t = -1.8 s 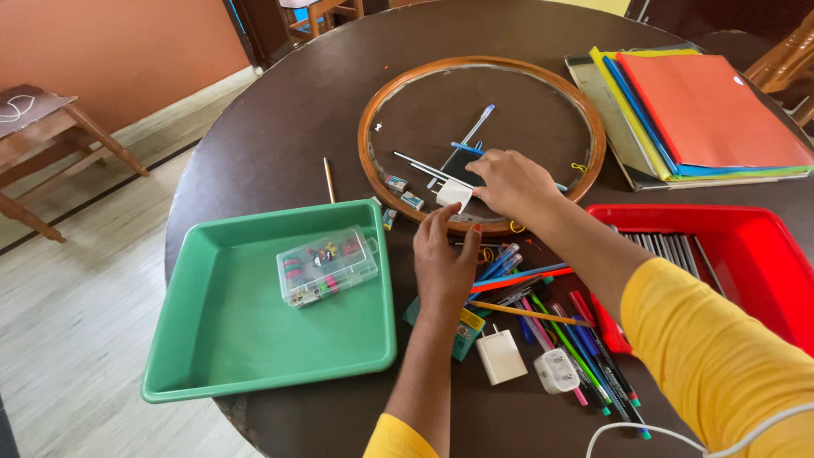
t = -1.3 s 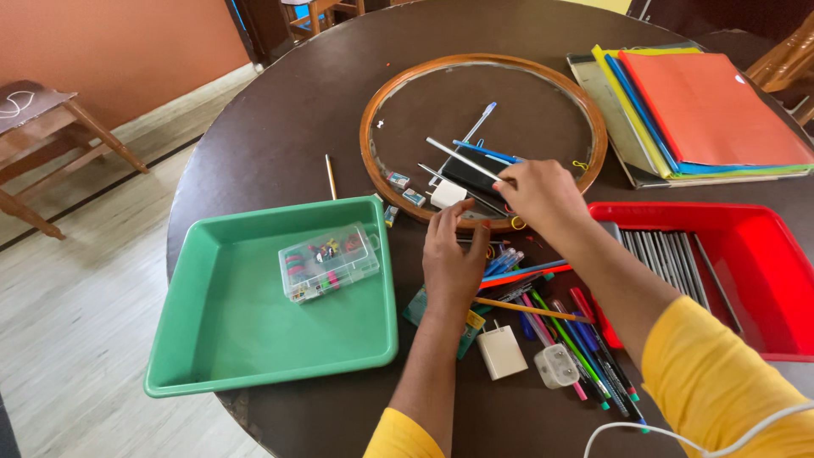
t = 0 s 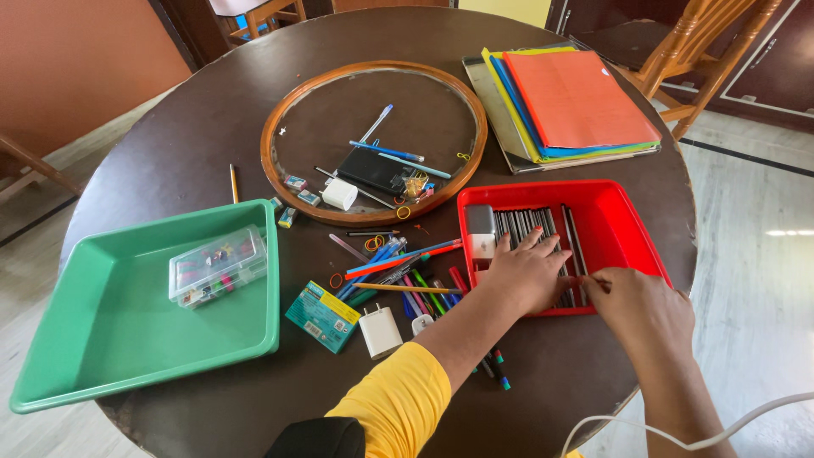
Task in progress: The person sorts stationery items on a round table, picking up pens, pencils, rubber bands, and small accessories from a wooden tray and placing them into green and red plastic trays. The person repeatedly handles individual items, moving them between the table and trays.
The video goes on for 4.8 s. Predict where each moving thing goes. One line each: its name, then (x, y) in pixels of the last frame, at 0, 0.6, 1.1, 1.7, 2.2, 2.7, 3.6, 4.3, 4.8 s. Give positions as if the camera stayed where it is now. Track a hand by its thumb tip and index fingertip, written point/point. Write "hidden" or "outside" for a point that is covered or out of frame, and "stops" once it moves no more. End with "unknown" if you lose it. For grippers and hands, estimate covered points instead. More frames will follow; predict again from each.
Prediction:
grey striped pencil: (357, 190) (357, 190) (357, 190) (357, 190) (357, 190) (357, 190) (356, 184) (530, 213) (611, 237)
black and silver pencil: hidden hidden hidden hidden (574, 245) (577, 257) hidden hidden (584, 261)
left hand: (580, 283)/(567, 248) (575, 292)/(556, 236) (579, 297)/(563, 241) (578, 295)/(565, 245) (567, 292)/(571, 245) (570, 282)/(574, 233) (375, 195)/(382, 197) (528, 266)/(546, 268) (549, 297)/(565, 282)
right hand: (585, 284)/(593, 285) (583, 266)/(583, 241) (580, 261)/(574, 245) (581, 261)/(581, 240) (586, 266)/(584, 241) (586, 257)/(589, 239) (496, 238)/(495, 224) (559, 225)/(545, 223) (608, 235)/(621, 223)

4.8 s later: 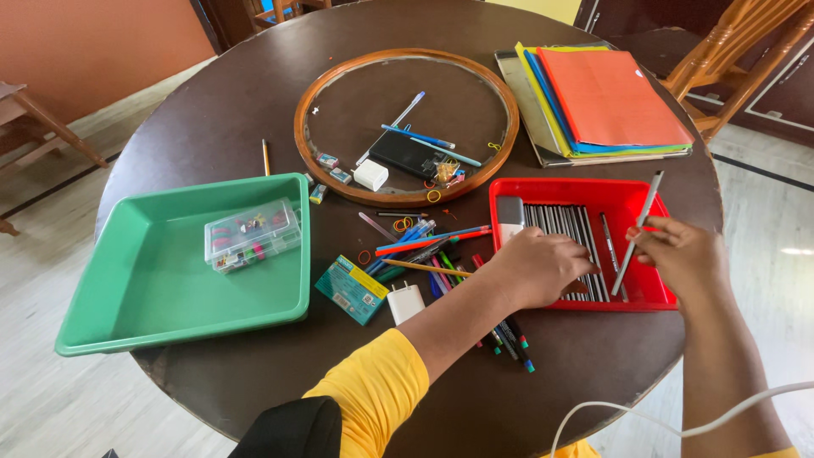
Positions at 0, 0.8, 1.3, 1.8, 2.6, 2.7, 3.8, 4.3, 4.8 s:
grey striped pencil: (637, 233) (604, 252) (601, 253) (601, 253) (601, 253) (601, 253) hidden hidden hidden
left hand: (575, 285)/(591, 271) (611, 330)/(585, 273) (611, 329)/(586, 275) (611, 330)/(587, 276) (613, 330)/(590, 278) (612, 330)/(591, 279) (558, 249)/(540, 190) (419, 205)/(408, 172) (411, 217)/(420, 202)
right hand: (635, 230)/(648, 220) (603, 249)/(601, 239) (604, 238)/(607, 231) (608, 212)/(587, 194) (616, 252)/(624, 244) (617, 260)/(625, 255) (565, 208)/(574, 196) (487, 213)/(496, 200) (485, 230)/(483, 221)

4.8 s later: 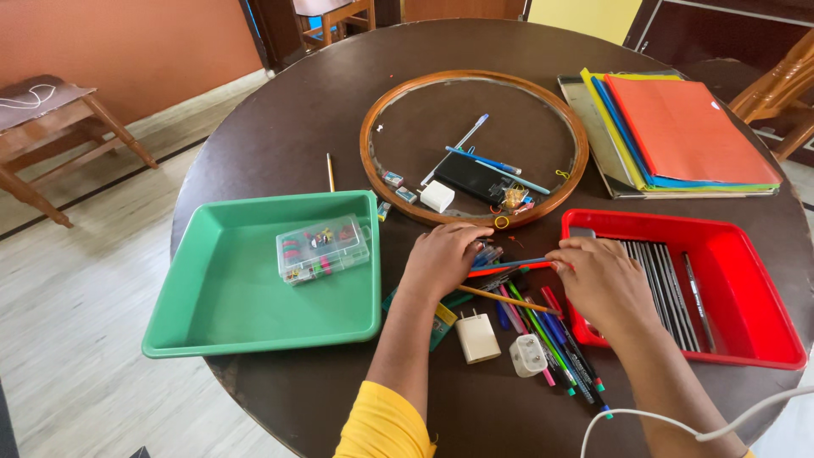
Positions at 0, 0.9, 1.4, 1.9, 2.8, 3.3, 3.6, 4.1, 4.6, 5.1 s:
pink pencil: (524, 331) (524, 331) (524, 331) (524, 331) (524, 331) (524, 301) (568, 262) (584, 251) (615, 255) (670, 286)
bunch of blue pens: (486, 257) (486, 257) (476, 257) (470, 258) hidden hidden hidden (444, 266) stops
left hand: (477, 246)/(487, 231) (457, 248)/(456, 242) (497, 273)/(486, 252) (488, 283)/(489, 253) (470, 263)/(483, 220) (470, 253)/(480, 227) (493, 279)/(501, 266) (535, 313)/(531, 290) (553, 290)/(541, 274) (588, 293)/(587, 276)
right hand: (557, 264)/(552, 255) (550, 263)/(547, 251) (541, 310)/(542, 296) (536, 297)/(536, 293) (505, 307)/(511, 296) (515, 291)/(526, 285) (574, 249)/(583, 243) (607, 236)/(600, 235) (660, 253)/(656, 253) (766, 307)/(760, 300)

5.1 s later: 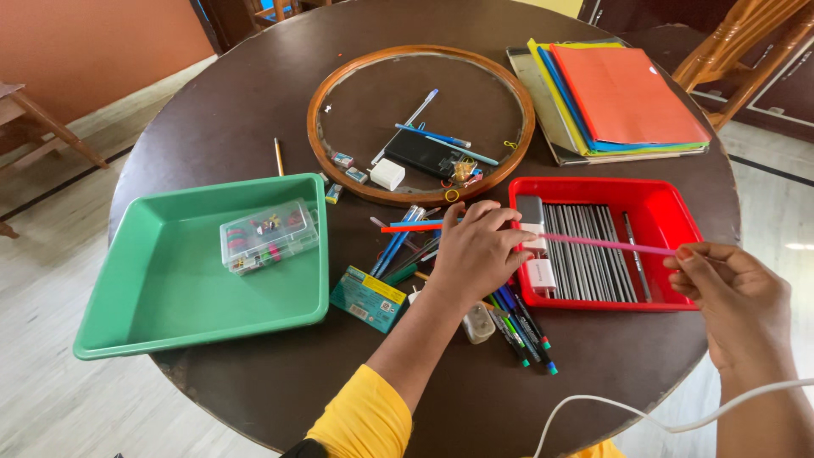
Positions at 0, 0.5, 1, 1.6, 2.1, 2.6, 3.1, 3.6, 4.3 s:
black and silver pencil: (637, 257) (637, 257) (637, 257) (637, 257) (637, 257) (634, 249) (661, 241) (642, 251) (641, 249)
pink pencil: (608, 244) (677, 233) (661, 230) (666, 242) (660, 245) (658, 246) (668, 243) stops
left hand: (529, 258)/(528, 242) (572, 294)/(571, 273) (621, 277)/(617, 250) (617, 275)/(623, 269) (620, 283)/(615, 271) (633, 285)/(617, 269) (630, 287)/(630, 263) (634, 290)/(622, 258) (634, 280)/(620, 253)
right hand: (691, 256)/(686, 250) (686, 264)/(693, 265) (650, 272)/(657, 272) (649, 275)/(653, 270) (649, 263)/(644, 248) (643, 265)/(641, 248) (662, 260)/(658, 247) (645, 264)/(644, 249) (643, 257)/(651, 239)

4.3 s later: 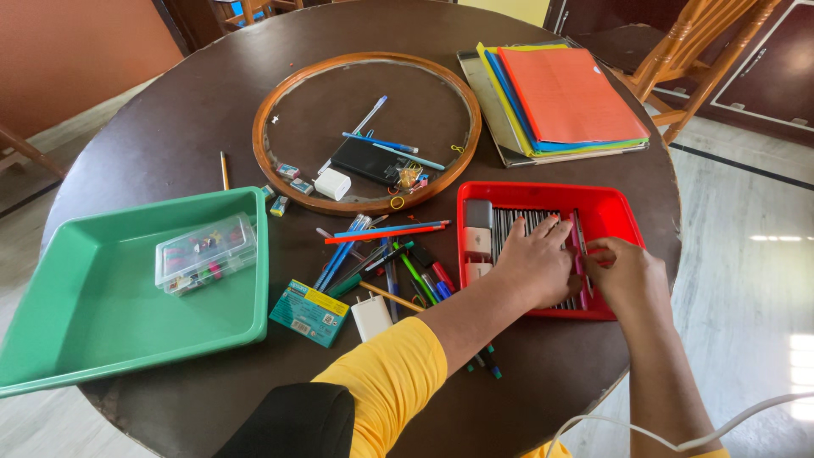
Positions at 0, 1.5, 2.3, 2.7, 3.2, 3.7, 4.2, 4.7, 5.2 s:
pink pencil: (577, 261) (577, 261) (577, 263) (577, 262) (558, 256) stops
orange and blue pencil pair: (387, 232) (387, 232) (387, 232) (387, 232) (387, 232) (387, 232) (398, 234) (392, 239) (376, 246)
bunch of blue pens: (342, 252) (342, 252) (342, 252) (342, 252) (342, 252) (342, 252) (366, 226) (351, 231) (334, 255)
left hand: (576, 283)/(565, 256) (572, 286)/(572, 260) (574, 295)/(555, 277) (575, 295)/(556, 280) (570, 265)/(567, 235) (425, 220)/(423, 183) (366, 223)/(372, 204) (336, 218)/(351, 198) (310, 207)/(320, 186)
right hand: (587, 260)/(595, 242) (597, 252)/(597, 242) (589, 262)/(584, 247) (588, 262)/(583, 246) (576, 264)/(575, 245) (514, 250)/(517, 236) (420, 264)/(423, 259) (400, 265)/(416, 261) (376, 255)/(381, 241)

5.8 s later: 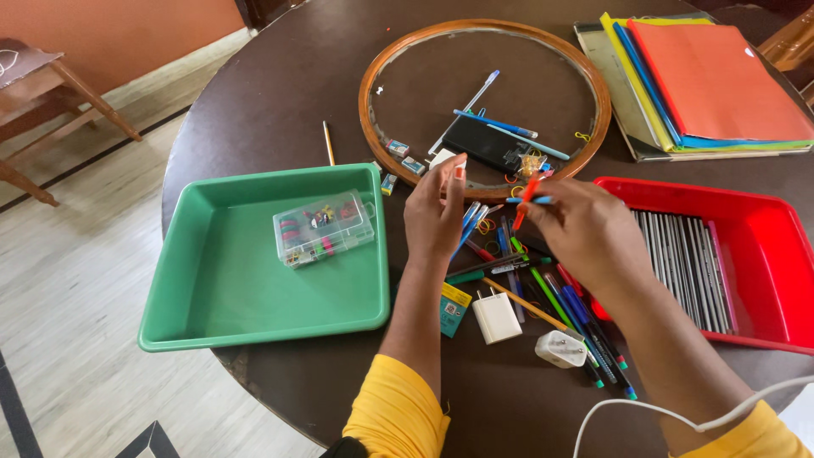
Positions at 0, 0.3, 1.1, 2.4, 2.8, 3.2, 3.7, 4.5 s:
orange and blue pencil pair: (529, 200) (592, 179) (604, 199) (569, 216) (573, 209) (604, 214) (645, 225) (784, 258)
left hand: (459, 172)/(462, 156) (538, 219)/(532, 182) (516, 208)/(521, 194) (530, 192)/(510, 167) (620, 245)/(612, 227) (650, 274)/(639, 261) (677, 296)/(656, 271) (670, 303)/(674, 276)
right hand: (527, 211)/(534, 193) (592, 174)/(591, 180) (664, 193)/(668, 186) (643, 261)/(643, 250) (644, 269)/(643, 257) (655, 291)/(661, 278) (667, 307)/(669, 294) (799, 326)/(810, 313)

